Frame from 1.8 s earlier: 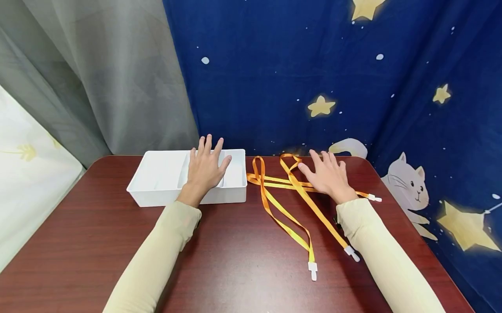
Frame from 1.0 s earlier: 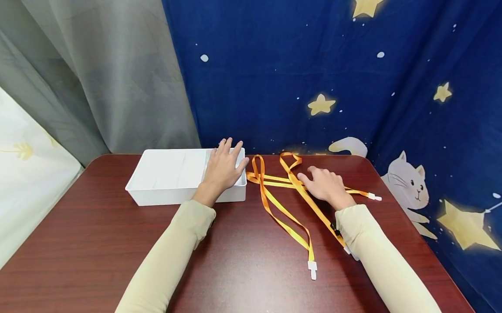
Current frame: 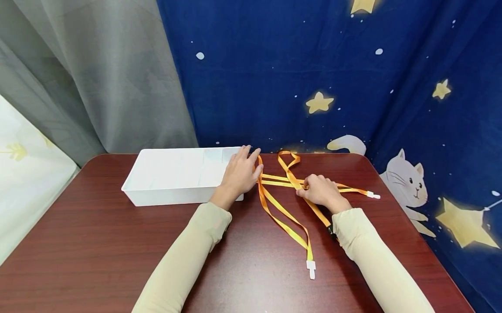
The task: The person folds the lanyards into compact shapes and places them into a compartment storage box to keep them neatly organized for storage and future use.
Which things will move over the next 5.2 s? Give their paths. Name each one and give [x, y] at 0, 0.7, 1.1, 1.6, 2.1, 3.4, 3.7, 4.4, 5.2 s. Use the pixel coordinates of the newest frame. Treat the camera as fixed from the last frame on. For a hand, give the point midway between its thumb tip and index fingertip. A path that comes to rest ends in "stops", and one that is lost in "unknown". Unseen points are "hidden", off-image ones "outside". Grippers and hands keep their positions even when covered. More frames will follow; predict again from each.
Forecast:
left hand: [256, 156] [270, 162] [274, 165] [277, 166] [282, 168] [287, 171] [288, 172] [289, 173] [287, 168]

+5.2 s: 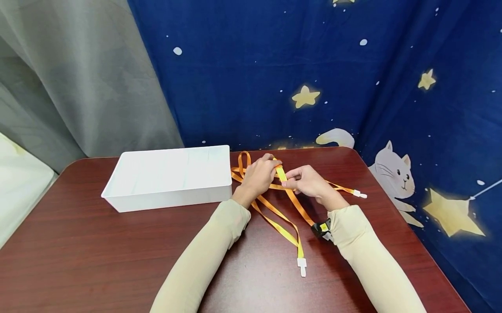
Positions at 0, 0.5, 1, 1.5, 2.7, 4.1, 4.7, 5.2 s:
orange lanyard with white clip: [286, 185] [286, 182] [287, 174] [290, 165] [288, 154] [297, 148] stops
left hand: [275, 165] [272, 164] [272, 161] [277, 160] [280, 164] [285, 176] [289, 183] [293, 188]
right hand: [278, 183] [276, 179] [276, 168] [280, 156] [286, 136] [299, 117] [302, 114] [296, 116]

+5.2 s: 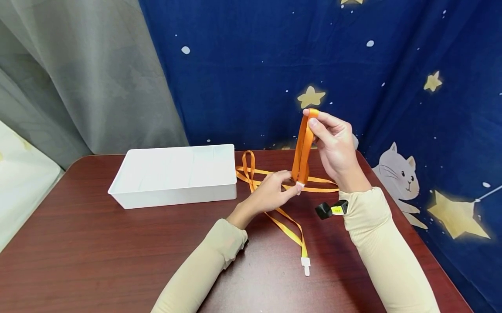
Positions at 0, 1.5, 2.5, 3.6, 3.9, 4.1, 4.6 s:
orange lanyard with white clip: [304, 148] [300, 142] [302, 141] [302, 137] [299, 141] [297, 145] [294, 148]
left hand: [298, 187] [288, 182] [284, 179] [292, 164] [292, 150] [295, 147] [296, 153]
right hand: [303, 116] [310, 110] [319, 113] [309, 115] [308, 117] [306, 118] [303, 120]

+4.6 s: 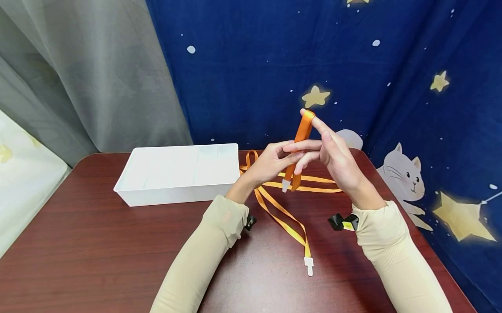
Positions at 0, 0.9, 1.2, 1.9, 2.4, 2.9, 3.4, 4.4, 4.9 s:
orange lanyard with white clip: [299, 148] [293, 151] [296, 147] [299, 147] [294, 149] [288, 147] [286, 146] [288, 158] [289, 161]
left hand: [301, 152] [295, 157] [295, 154] [295, 157] [294, 158] [286, 146] [281, 135] [292, 142] [295, 151]
right hand: [308, 120] [308, 122] [314, 115] [314, 117] [310, 124] [309, 146] [297, 159] [280, 168] [277, 174]

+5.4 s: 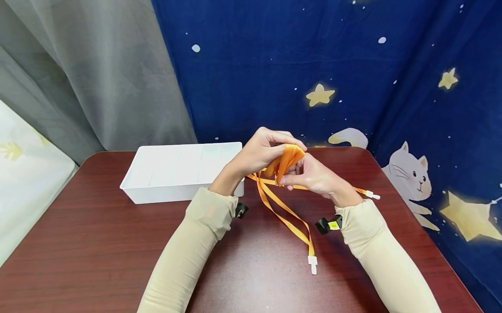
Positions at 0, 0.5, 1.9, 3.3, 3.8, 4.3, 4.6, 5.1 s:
orange lanyard with white clip: [287, 161] [283, 158] [279, 158] [291, 152] [290, 151] [288, 151] [288, 150] [284, 151]
left hand: [295, 147] [289, 143] [279, 141] [284, 157] [285, 160] [280, 158] [281, 159] [282, 163]
right hand: [273, 177] [272, 181] [273, 176] [289, 157] [286, 154] [285, 153] [281, 151] [280, 148]

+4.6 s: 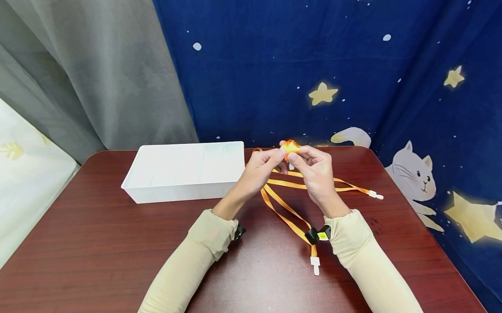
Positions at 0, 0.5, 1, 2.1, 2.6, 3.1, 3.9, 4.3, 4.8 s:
orange lanyard with white clip: [290, 150] [286, 151] [277, 145] [278, 147] [256, 140] [237, 141] [233, 150] [233, 156] [233, 160]
left hand: [283, 159] [285, 163] [277, 154] [273, 157] [251, 148] [234, 147] [229, 159] [227, 166] [228, 169]
right hand: [283, 151] [283, 148] [278, 151] [282, 152] [269, 146] [251, 156] [239, 169] stops

